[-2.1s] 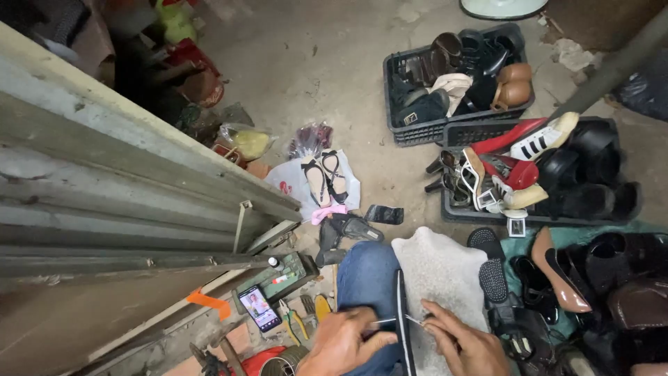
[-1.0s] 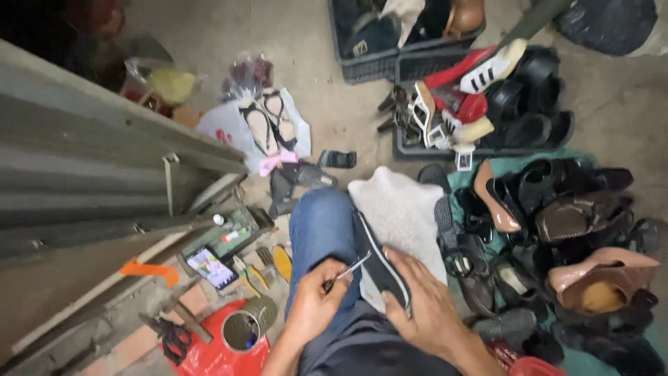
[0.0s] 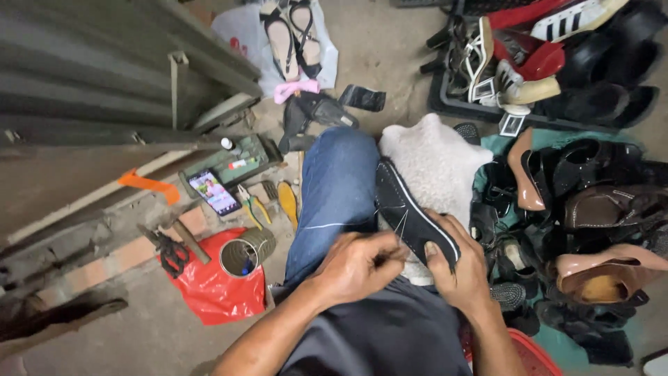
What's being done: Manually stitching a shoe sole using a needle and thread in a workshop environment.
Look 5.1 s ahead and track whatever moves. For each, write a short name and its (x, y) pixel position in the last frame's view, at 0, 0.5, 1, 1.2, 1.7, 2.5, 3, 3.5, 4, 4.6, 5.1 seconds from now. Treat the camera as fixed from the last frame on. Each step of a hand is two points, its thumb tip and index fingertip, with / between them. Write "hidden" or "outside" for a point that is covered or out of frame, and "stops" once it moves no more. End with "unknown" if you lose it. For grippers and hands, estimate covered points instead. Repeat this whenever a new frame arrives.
black shoe sole: (413, 217) (417, 213) (417, 213) (415, 212) (415, 211) (404, 218) (404, 215) (399, 215) (397, 215) (397, 215) (407, 214)
stitching awl: (384, 257) (388, 214) (264, 248) (205, 259) hidden hidden hidden hidden hidden hidden hidden
white thread: (397, 225) (403, 214) (344, 220) (341, 219) (356, 212) (333, 220) (310, 222) (315, 226) (315, 226) (315, 226) (384, 208)
left hand: (394, 262)/(394, 260) (395, 215)/(399, 214) (289, 249)/(287, 253) (217, 259)/(212, 274) (300, 212)/(293, 194) (384, 243)/(395, 220) (377, 239)/(392, 221) (378, 238)/(389, 224) (378, 238)/(390, 226) (380, 238)/(392, 225) (356, 216)/(367, 200)
right hand: (433, 251)/(425, 215) (433, 243)/(426, 227) (439, 240)/(430, 226) (437, 240)/(428, 227) (432, 244)/(429, 224) (551, 241)/(527, 231) (432, 256)/(425, 259) (418, 231)/(407, 217) (430, 245)/(421, 216) (400, 256)/(409, 253) (428, 246)/(428, 236)

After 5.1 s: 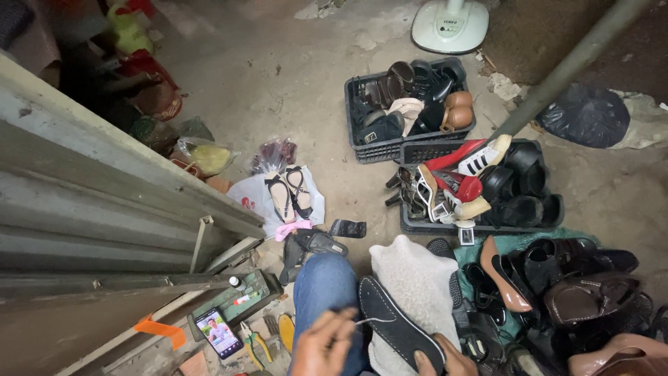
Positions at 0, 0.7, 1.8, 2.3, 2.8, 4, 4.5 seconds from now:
black shoe sole: (398, 326) (412, 328) (431, 324) (433, 322) (433, 318) (420, 319) (419, 318)
stitching awl: hidden hidden (195, 329) (203, 338) (282, 351) (354, 319) (393, 325)
white thread: (371, 321) (350, 325) stops
left hand: (346, 331)/(353, 314) (217, 344)/(208, 338) (221, 340)/(200, 332) (208, 340)/(205, 332) (289, 352)/(291, 349) (351, 331)/(348, 302) (380, 350)/(389, 326)
right hand: (423, 357)/(421, 346) (438, 357)/(438, 344) (460, 347)/(463, 344) (462, 347)/(465, 344) (462, 344)/(465, 340) (453, 346)/(453, 351) (454, 346)/(450, 338)

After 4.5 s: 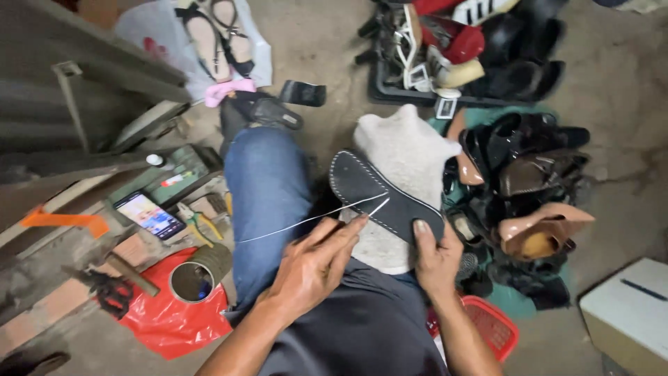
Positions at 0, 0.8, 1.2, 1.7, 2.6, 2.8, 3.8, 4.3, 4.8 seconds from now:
black shoe sole: (386, 201) (384, 203) (383, 203) (382, 202) (347, 209) (334, 213) (336, 210) (330, 211) (326, 207)
stitching awl: (367, 216) (370, 216) (369, 216) (368, 215) (326, 207) (320, 207) hidden hidden (252, 227)
white thread: (313, 218) (313, 218) (313, 218) (313, 218) (337, 205) (341, 203) (350, 205) (347, 211) (290, 212)
left hand: (349, 243)/(363, 218) (356, 234)/(372, 221) (355, 233)/(372, 218) (356, 232)/(372, 217) (311, 226)/(327, 205) (301, 226)/(309, 202) (313, 220)/(313, 217) (307, 220)/(307, 217) (293, 233)/(248, 238)
right hand: (420, 228)/(416, 220) (414, 225)/(411, 234) (414, 225)/(411, 234) (413, 226)/(410, 233) (359, 266)/(370, 222) (420, 201)/(428, 201) (365, 221)/(354, 198) (364, 226)/(357, 197) (367, 224)/(363, 202)

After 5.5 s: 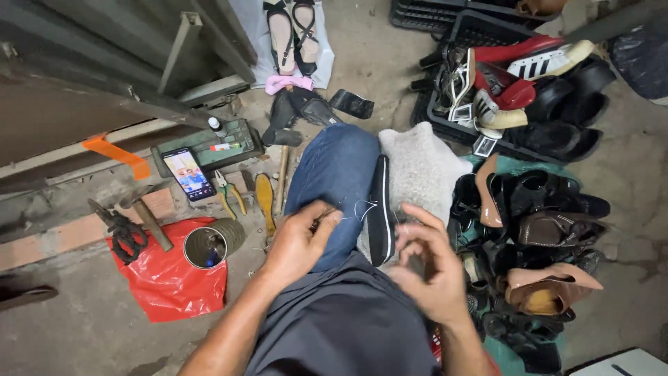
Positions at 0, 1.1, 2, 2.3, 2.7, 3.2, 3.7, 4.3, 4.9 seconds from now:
black shoe sole: (380, 211) (403, 211) (396, 214) (385, 211) (387, 211) (404, 211) (407, 213) (414, 211) (412, 211)
stitching awl: (316, 222) hidden hidden (356, 224) (364, 235) (379, 239) (388, 236) (407, 216) (403, 217)
white thread: (361, 210) (397, 209) (341, 215) (366, 209) (319, 218) stops
left hand: (335, 219)/(335, 221) (382, 212)/(386, 202) (244, 228)/(236, 203) (359, 229)/(358, 191) (369, 234)/(382, 217) (389, 236)/(402, 219) (394, 238)/(407, 218) (390, 235)/(409, 219) (381, 231)/(405, 220)
right hand: (389, 270)/(398, 227) (414, 261)/(419, 230) (416, 273)/(417, 241) (475, 223)/(493, 208) (408, 214)/(407, 209) (414, 262)/(424, 218) (426, 260)/(434, 237) (427, 241)/(426, 246) (422, 243)/(424, 247)

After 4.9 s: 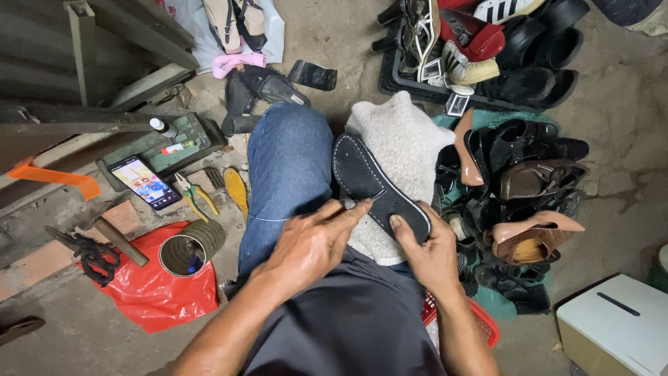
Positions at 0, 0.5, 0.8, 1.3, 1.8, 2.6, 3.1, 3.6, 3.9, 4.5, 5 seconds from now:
black shoe sole: (380, 190) (365, 194) (352, 197) (354, 196) (354, 194) (350, 192) (342, 193) (356, 197) (358, 196) (363, 189) (362, 188)
stitching awl: (367, 203) (348, 204) (335, 200) (338, 199) (341, 198) (286, 221) (312, 209) (335, 198) (311, 219) (323, 220) (334, 221)
white thread: (271, 219) (317, 206) (345, 198) (371, 209) (368, 202) (329, 200) (337, 198) (345, 196) (341, 202) (310, 195) (332, 196)
left hand: (346, 221)/(371, 205) (336, 208)/(361, 203) (322, 208)/(338, 200) (333, 203)/(336, 204) (347, 210)/(339, 203) (305, 218)/(303, 219) (326, 230)/(325, 235) (335, 208)/(334, 189) (333, 230)/(327, 230) (170, 285)/(169, 281) (328, 212)/(321, 179)
right hand: (393, 224)/(397, 227) (364, 226)/(373, 214) (414, 205)/(415, 217) (383, 223)/(376, 218) (376, 214)/(364, 190) (407, 259)/(414, 263) (326, 261)/(355, 196) (352, 256)/(373, 218) (357, 252)/(378, 212) (377, 248)/(388, 201) (372, 246)/(384, 206)

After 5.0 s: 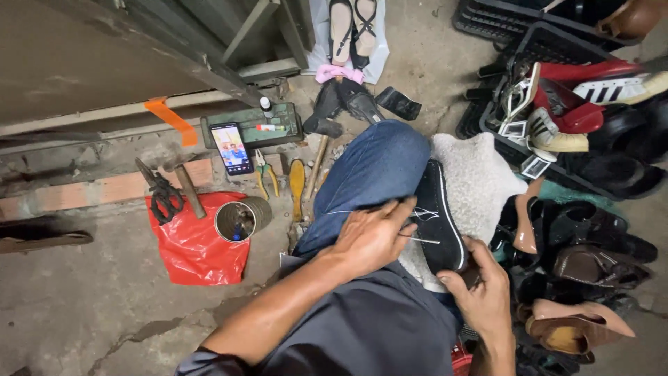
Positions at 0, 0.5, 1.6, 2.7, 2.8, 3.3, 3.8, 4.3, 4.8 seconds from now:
stitching awl: (411, 238) (416, 249) (419, 254) (450, 231) (450, 231) (437, 226) (429, 218) (417, 219) (419, 222)
white thread: (423, 214) (347, 211) (365, 218) (365, 218) (365, 218) (365, 218) (428, 222) (438, 224) (436, 231)
left hand: (409, 228)/(411, 197) (410, 236)/(423, 225) (423, 244)/(442, 229) (429, 242)/(452, 237) (429, 243)/(453, 238) (416, 230)/(438, 232) (420, 217)/(424, 225) (417, 228)/(411, 219) (426, 233)/(412, 224)
right hand: (435, 275)/(456, 241) (490, 247)/(500, 251) (436, 265)/(454, 274) (470, 252)/(461, 261) (469, 253)/(462, 262) (456, 248)/(456, 248) (462, 248)/(456, 250) (451, 262)/(448, 251) (443, 248)/(439, 224)

